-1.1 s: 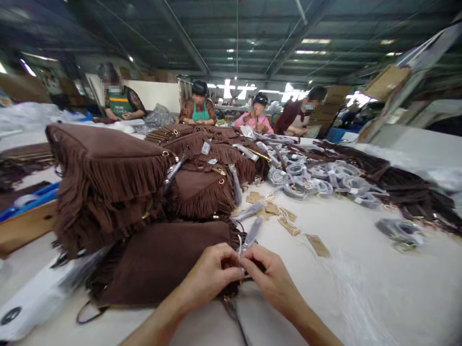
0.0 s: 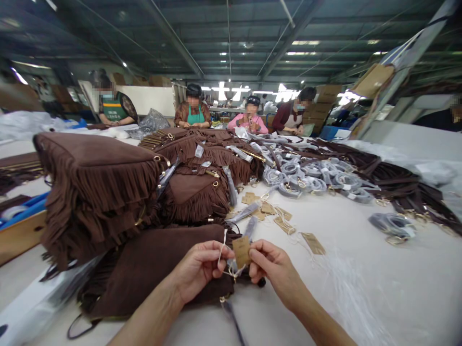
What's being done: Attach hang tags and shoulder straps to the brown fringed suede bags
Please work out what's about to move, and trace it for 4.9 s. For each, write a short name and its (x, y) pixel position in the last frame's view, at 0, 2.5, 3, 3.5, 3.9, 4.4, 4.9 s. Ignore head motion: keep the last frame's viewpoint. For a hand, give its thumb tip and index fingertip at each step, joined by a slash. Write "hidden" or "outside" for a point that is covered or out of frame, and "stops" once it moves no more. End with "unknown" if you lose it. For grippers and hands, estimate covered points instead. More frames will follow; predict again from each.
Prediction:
brown fringed suede bag: (159, 272) (83, 174) (77, 173) (10, 181) (42, 173) (69, 174) (63, 180)
kraft paper hang tag with string: (242, 252) hidden (112, 197) (116, 199) (120, 200) (123, 201) (123, 201)
right hand: (246, 250)/(246, 258) (89, 141)/(100, 146) (62, 145)/(89, 155) (55, 165)/(67, 169) (99, 156)/(109, 154) (107, 155)/(121, 156) (127, 155)/(138, 159)

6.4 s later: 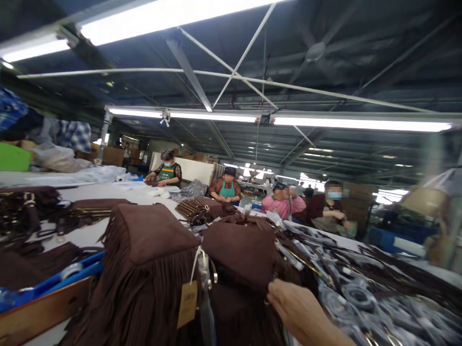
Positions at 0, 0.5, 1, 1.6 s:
brown fringed suede bag: (242, 252) outside outside outside
right hand: (270, 292)/(271, 302) outside outside outside

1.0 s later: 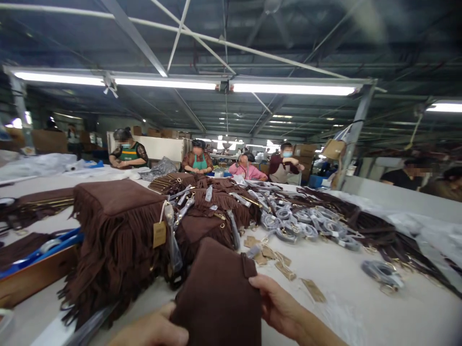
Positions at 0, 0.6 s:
brown fringed suede bag: (217, 300) (203, 323)
right hand: (246, 282)/(244, 281) (294, 316)/(280, 311)

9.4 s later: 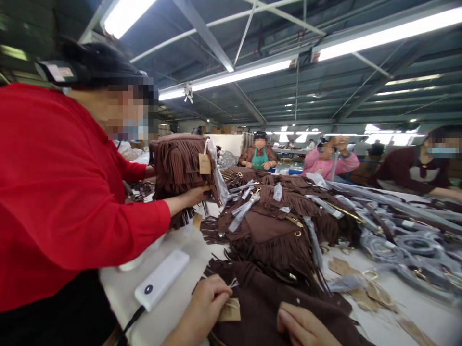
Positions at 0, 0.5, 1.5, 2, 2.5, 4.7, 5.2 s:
brown fringed suede bag: (267, 308) (267, 308) (267, 308) (267, 308) (310, 326) (234, 281) (234, 281)
kraft paper hang tag with string: (230, 309) (234, 308) hidden hidden outside stops
coiled shoulder strap in plastic wrap: hidden hidden hidden hidden hidden outside (444, 304)
thin clear plastic loop fastener: (282, 278) (274, 292) (328, 292) outside hidden hidden hidden
left hand: (230, 292)/(236, 299) (248, 269)/(252, 273) (289, 299)/(296, 313) (365, 303)/(372, 321) outside unknown

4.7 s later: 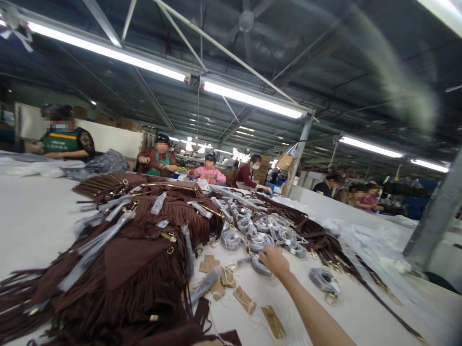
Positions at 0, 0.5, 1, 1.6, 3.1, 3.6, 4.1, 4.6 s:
coiled shoulder strap in plastic wrap: (261, 266) (251, 265) (252, 230) hidden hidden hidden hidden hidden
right hand: (259, 259)/(261, 257) (242, 260)/(243, 257) (254, 214)/(254, 223) (135, 275)/(147, 291) (129, 330)/outside outside (162, 317)/(166, 313) outside

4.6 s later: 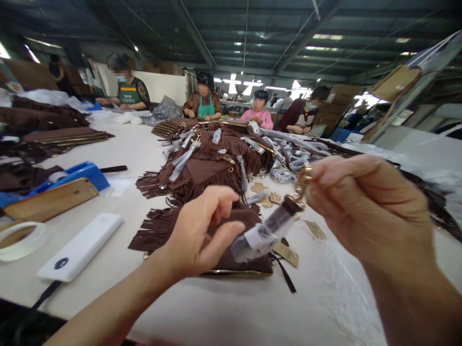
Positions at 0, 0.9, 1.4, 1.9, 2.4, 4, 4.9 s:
brown fringed suede bag: (209, 242) (212, 235) (212, 230) (209, 229) (208, 231) (210, 225) (208, 223)
coiled shoulder strap in plastic wrap: (260, 238) (262, 306) (266, 290) stops
thin clear plastic loop fastener: hidden hidden hidden hidden hidden (250, 219) (251, 229)
left hand: (242, 225)/(242, 207) (233, 275)/(230, 277) (223, 250)/(232, 254) (250, 237)/(256, 229) (246, 230)/(252, 227) (244, 225)/(249, 234) (263, 229)/(257, 241)
right hand: (322, 181)/(317, 185) (250, 262)/(249, 272) (256, 250)/(255, 261) (257, 237)/(259, 247) (257, 229)/(255, 234) (255, 218)/(253, 227) (252, 222)/(252, 222)

